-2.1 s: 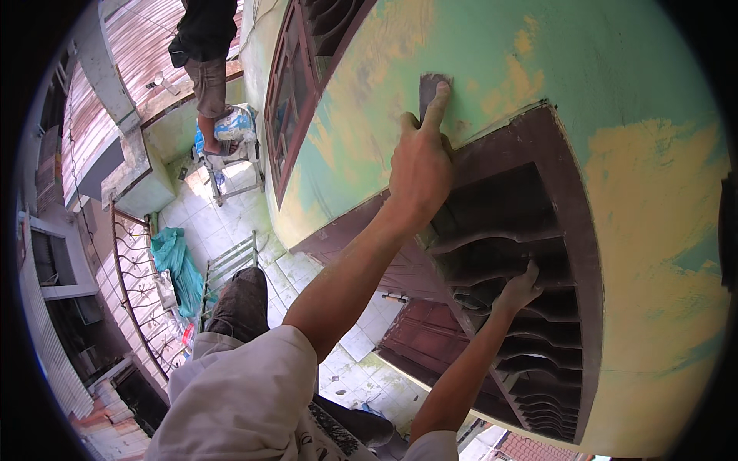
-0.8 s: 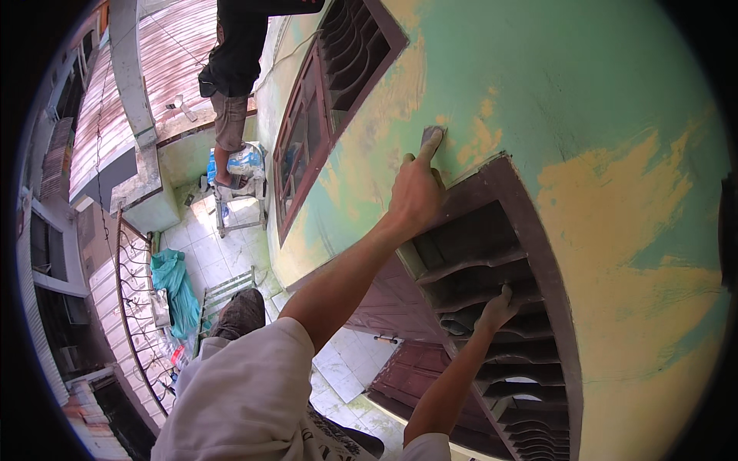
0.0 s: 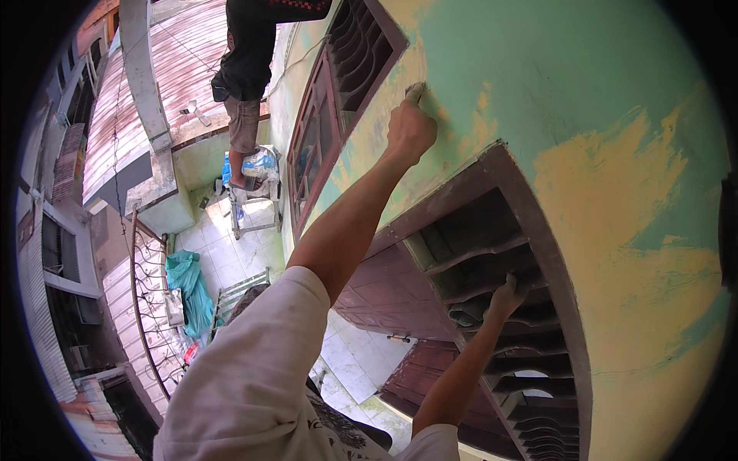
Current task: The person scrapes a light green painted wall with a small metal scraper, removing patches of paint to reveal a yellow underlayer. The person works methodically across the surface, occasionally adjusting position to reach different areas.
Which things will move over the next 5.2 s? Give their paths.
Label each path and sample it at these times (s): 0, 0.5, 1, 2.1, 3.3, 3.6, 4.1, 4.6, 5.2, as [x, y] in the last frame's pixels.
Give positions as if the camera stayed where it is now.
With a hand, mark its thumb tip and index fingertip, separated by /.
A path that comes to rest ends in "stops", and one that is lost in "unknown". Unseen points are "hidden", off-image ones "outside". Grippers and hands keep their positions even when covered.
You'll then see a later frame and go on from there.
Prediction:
small metal paint scraper: [414, 95] [430, 109] [394, 188] [438, 162] [416, 114] [423, 143] [430, 136] [438, 129] [439, 107]
left hand: [423, 133]/[427, 99] [431, 146]/[435, 107] [380, 210]/[397, 177] [436, 166]/[433, 152] [426, 138]/[425, 128] [422, 156]/[421, 142] [424, 140]/[425, 124] [432, 133]/[433, 117] [436, 118]/[434, 101]

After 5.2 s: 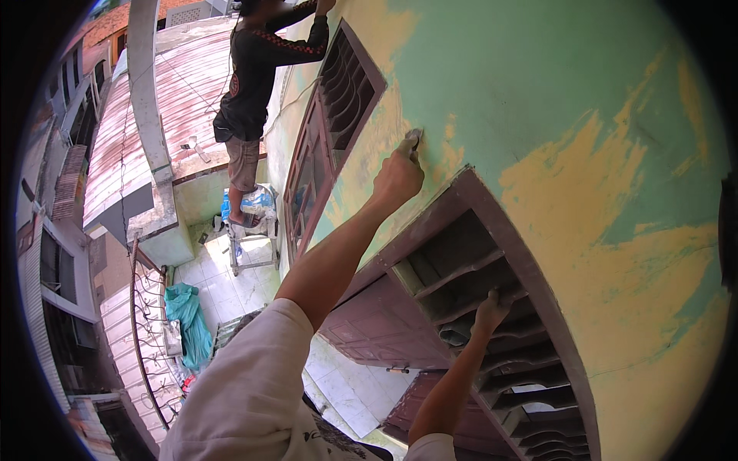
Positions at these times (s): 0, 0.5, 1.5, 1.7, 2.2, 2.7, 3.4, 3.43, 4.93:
small metal paint scraper: [412, 142] [411, 147] [396, 123] [407, 136] [402, 158] [414, 155] [417, 184] [417, 182] [444, 145]
left hand: [409, 152]/[407, 137] [408, 152]/[408, 137] [403, 152]/[403, 139] [406, 147]/[405, 134] [399, 163]/[402, 149] [409, 169]/[414, 150] [410, 200]/[419, 178] [412, 201]/[420, 178] [437, 169]/[448, 152]
right hand: [491, 288]/[504, 282] [491, 286]/[509, 281] [489, 288]/[506, 281] [489, 290]/[506, 284] [490, 286]/[509, 280] [493, 296]/[504, 288] [498, 303]/[506, 296] [498, 304]/[507, 296] [495, 298]/[504, 292]

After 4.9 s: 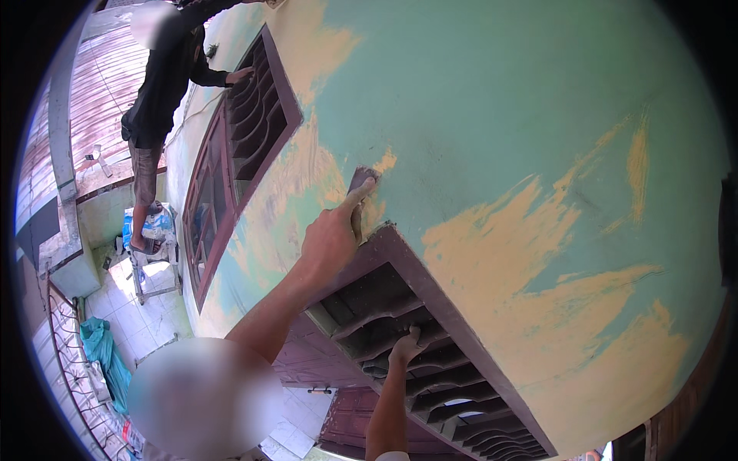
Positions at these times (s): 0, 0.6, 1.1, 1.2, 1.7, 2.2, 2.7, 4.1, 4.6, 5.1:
small metal paint scraper: [362, 188] [348, 189] [358, 176] [366, 120] [354, 145] [354, 209] [341, 217] [352, 188] [359, 175] [341, 189]
left hand: [354, 216]/[366, 194] [342, 217]/[351, 192] [358, 194]/[367, 173] [359, 143]/[365, 124] [348, 178]/[355, 148] [354, 230]/[360, 206] [339, 233]/[348, 211] [351, 193]/[362, 171] [357, 190]/[369, 168] [338, 206]/[346, 183]
right hand: [413, 327]/[421, 320] [416, 326]/[436, 319] [418, 326]/[435, 317] [413, 319]/[429, 310] [417, 324]/[435, 315] [425, 330]/[442, 321] [419, 324]/[435, 315] [416, 322]/[436, 313] [417, 325]/[438, 317] [411, 327]/[422, 316]

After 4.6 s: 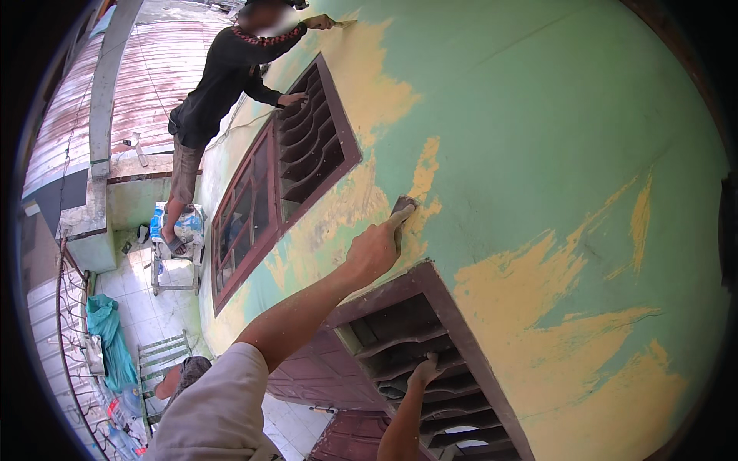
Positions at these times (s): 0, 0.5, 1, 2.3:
small metal paint scraper: [402, 212] [384, 222] [391, 222] [391, 189]
left hand: [399, 225]/[411, 207] [380, 236]/[389, 217] [385, 242]/[393, 223] [388, 206]/[395, 185]
right hand: [430, 352]/[449, 346] [425, 352]/[435, 343] [426, 352]/[436, 345] [574, 217]/[590, 195]

